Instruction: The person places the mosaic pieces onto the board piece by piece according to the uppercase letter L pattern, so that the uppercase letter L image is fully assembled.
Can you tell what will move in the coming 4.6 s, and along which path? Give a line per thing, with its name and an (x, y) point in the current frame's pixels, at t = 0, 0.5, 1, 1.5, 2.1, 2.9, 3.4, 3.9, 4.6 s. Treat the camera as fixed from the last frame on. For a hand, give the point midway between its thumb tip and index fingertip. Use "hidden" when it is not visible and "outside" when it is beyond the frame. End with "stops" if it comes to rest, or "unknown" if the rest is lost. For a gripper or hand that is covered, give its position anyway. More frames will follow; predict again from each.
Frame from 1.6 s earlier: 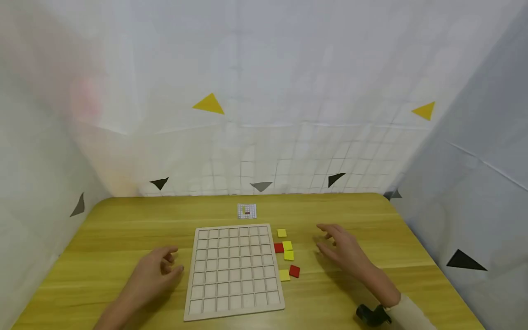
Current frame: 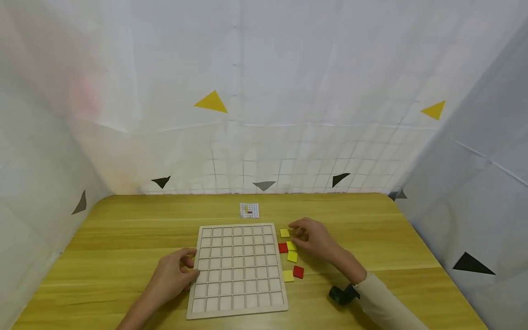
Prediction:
yellow square mosaic tile: (285, 233) (284, 233) (285, 233) (284, 231) (276, 228) (257, 231) (252, 232) (245, 234) (233, 236)
right hand: (296, 234) (290, 233) (288, 234) (288, 233) (279, 231) (261, 233) (256, 234) (248, 236) (237, 238)

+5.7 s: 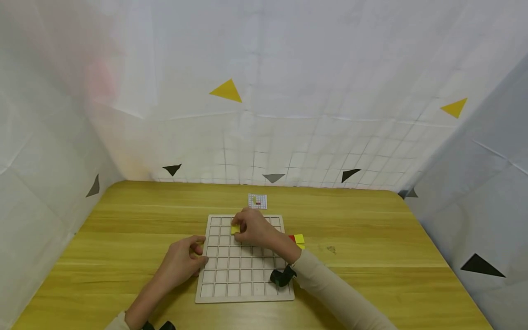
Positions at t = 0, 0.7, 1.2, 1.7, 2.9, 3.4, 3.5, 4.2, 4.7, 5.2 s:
right hand: (239, 231) (240, 228) (265, 214) (293, 218) (314, 240) (307, 240) (307, 240) (306, 239) (306, 237) (302, 233)

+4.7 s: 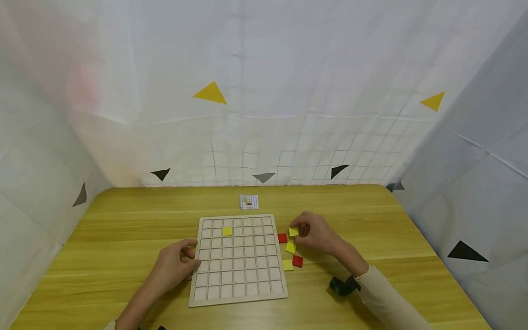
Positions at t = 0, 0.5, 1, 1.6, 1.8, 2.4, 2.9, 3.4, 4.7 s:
yellow square mosaic tile: (293, 232) (288, 229) (281, 229) (268, 231) (263, 232) (249, 237) (242, 240) (232, 240) (227, 242)
right hand: (298, 234) (293, 231) (286, 231) (271, 234) (267, 235) (254, 239) (246, 243) (238, 243) (231, 244)

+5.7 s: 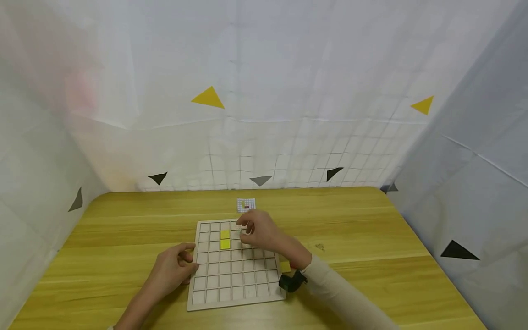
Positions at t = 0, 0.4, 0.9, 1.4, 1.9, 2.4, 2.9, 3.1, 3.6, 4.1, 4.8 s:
right hand: (245, 231) (259, 226) (274, 224) (283, 225) (292, 232) (295, 239) (295, 246) stops

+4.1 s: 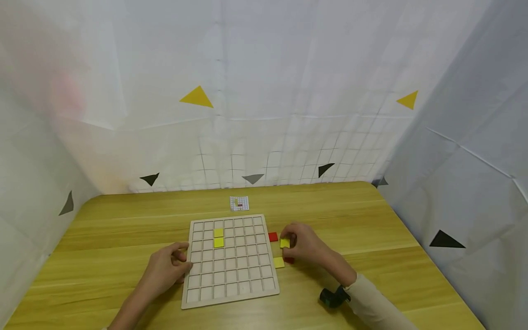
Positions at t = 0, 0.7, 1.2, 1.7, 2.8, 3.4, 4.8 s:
yellow square mosaic tile: (285, 243) (284, 240) (279, 240) (274, 240) (256, 241) (248, 243) (229, 248)
right hand: (287, 246) (286, 244) (282, 243) (276, 243) (259, 245) (251, 246) (232, 252)

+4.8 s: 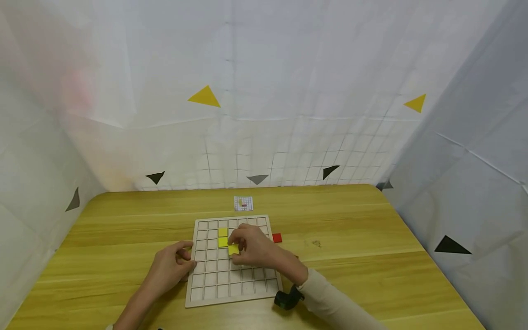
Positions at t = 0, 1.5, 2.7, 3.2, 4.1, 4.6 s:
yellow square mosaic tile: (233, 248) (223, 251) stops
right hand: (236, 253) (226, 255) (234, 248) (246, 242) (267, 242) (278, 245)

